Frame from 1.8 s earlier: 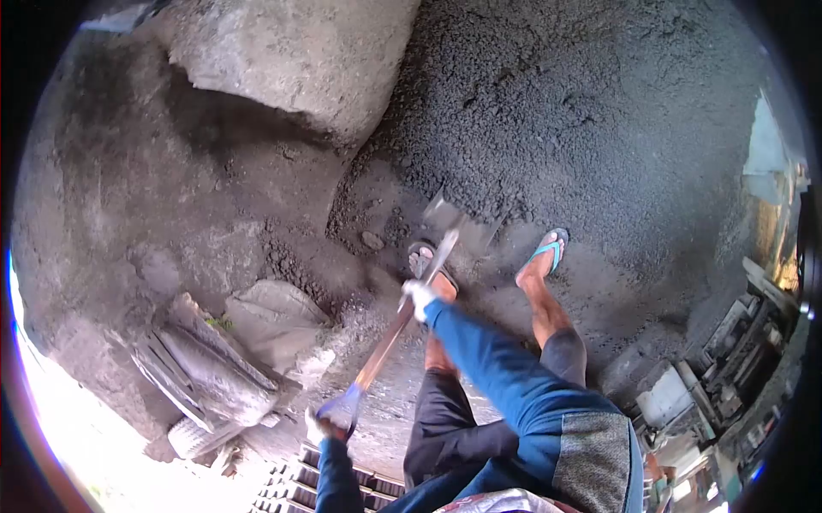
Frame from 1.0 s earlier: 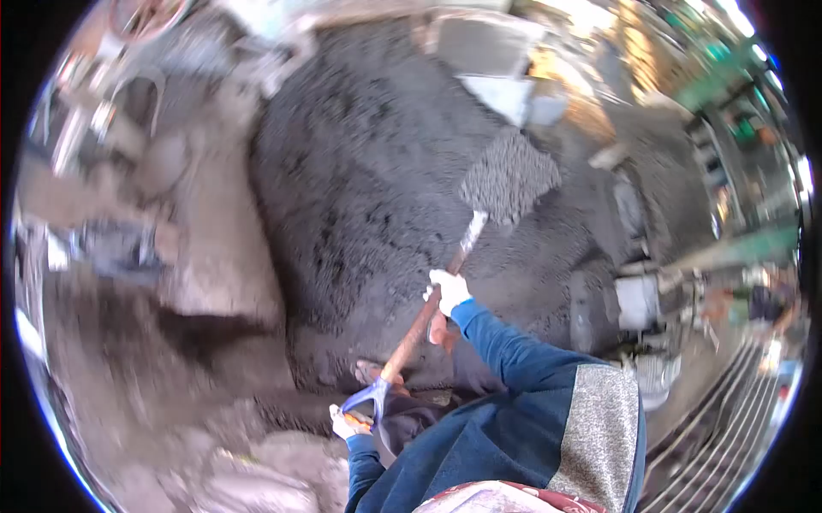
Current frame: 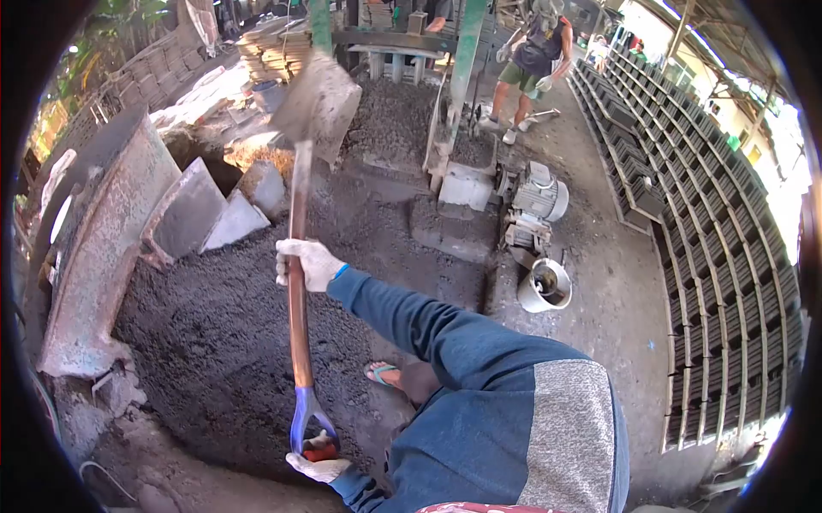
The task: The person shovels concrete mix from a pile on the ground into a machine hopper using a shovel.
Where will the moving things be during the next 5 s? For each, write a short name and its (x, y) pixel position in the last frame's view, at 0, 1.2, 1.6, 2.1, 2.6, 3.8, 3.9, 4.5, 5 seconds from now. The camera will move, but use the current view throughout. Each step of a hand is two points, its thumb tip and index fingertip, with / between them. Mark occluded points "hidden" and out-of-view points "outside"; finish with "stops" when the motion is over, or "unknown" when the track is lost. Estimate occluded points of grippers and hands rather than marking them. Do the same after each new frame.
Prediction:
shovel with wooden shaft and blue handle: (297, 269) (398, 429) (344, 358) (292, 153) (345, 202) (424, 384) (418, 390) (408, 431) (385, 280)
left hand: (289, 453)/(305, 441) (460, 500)/(468, 497) (386, 490)/(404, 479) (279, 256)/(256, 267) (364, 331)/(351, 323) (418, 374)/(426, 372) (412, 382)/(417, 379) (407, 415)/(412, 416) (403, 268)/(407, 273)
right hand: (283, 248)/(283, 252) (378, 426)/(381, 424) (329, 358)/(333, 355) (298, 124)/(299, 131) (332, 228)/(338, 219) (479, 306)/(477, 302) (465, 321)/(464, 318) (483, 347)/(483, 347) (523, 296)/(523, 295)

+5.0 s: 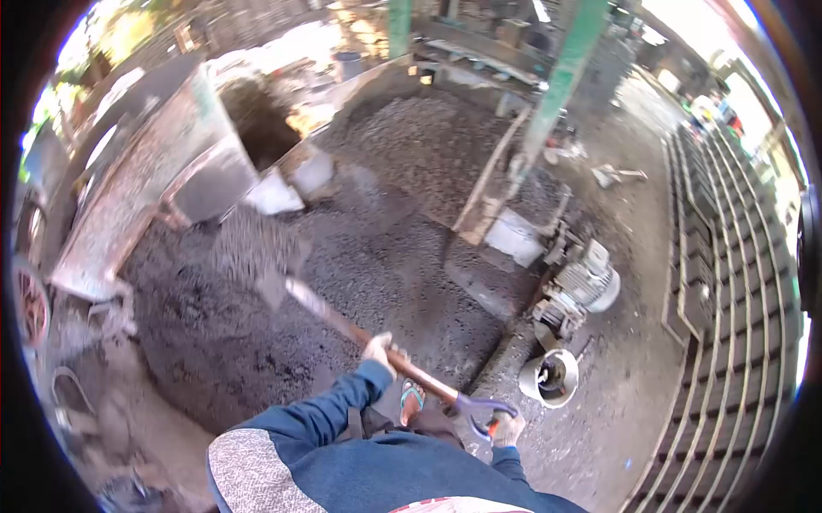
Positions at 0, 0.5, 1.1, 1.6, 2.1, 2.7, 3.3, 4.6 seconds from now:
shovel with wooden shaft and blue handle: (363, 341) (429, 208) (376, 281) (333, 351) (355, 352) (353, 324) (401, 304) (438, 161)
left hand: (387, 335)/(389, 342) (444, 168)/(447, 187) (376, 257)/(377, 265) (315, 310)/(317, 320) (320, 311)/(324, 320) (353, 284)/(350, 292) (413, 269)/(412, 280) (459, 137)/(457, 143)
right hand: (500, 411)/(501, 409) (417, 402)/(426, 399) (449, 435)/(462, 429) (438, 440)/(445, 442) (480, 407)/(485, 407) (417, 458)/(419, 460) (392, 500)/(390, 495) (427, 331)/(438, 335)

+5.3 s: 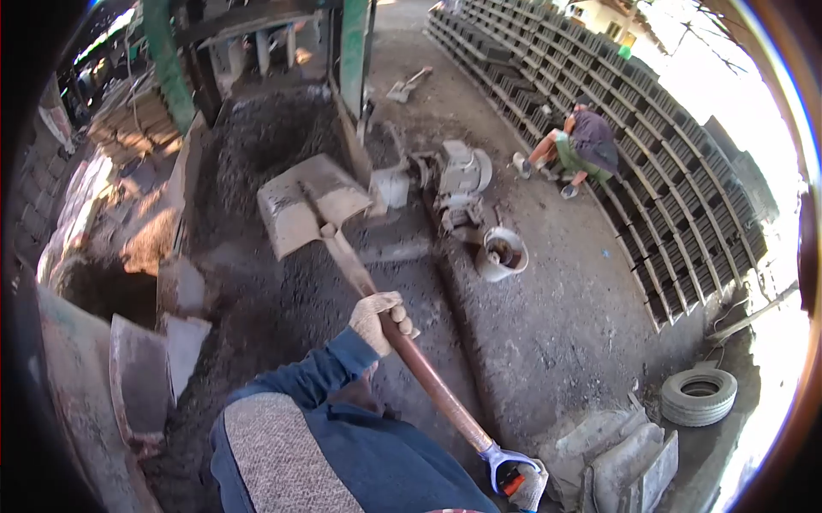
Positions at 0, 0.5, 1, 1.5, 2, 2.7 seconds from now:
shovel with wooden shaft and blue handle: (390, 327) (387, 344) (335, 217) (406, 209) (275, 134) (348, 217)
left hand: (394, 295)/(391, 301) (385, 310)/(386, 313) (321, 164)/(323, 168) (365, 183)/(416, 197) (255, 169)/(299, 155) (336, 182)/(342, 194)
right hand: (522, 468)/(519, 466) (517, 497)/(514, 497) (426, 335)/(426, 336) (732, 299)/(737, 288) outside (485, 307)/(481, 305)

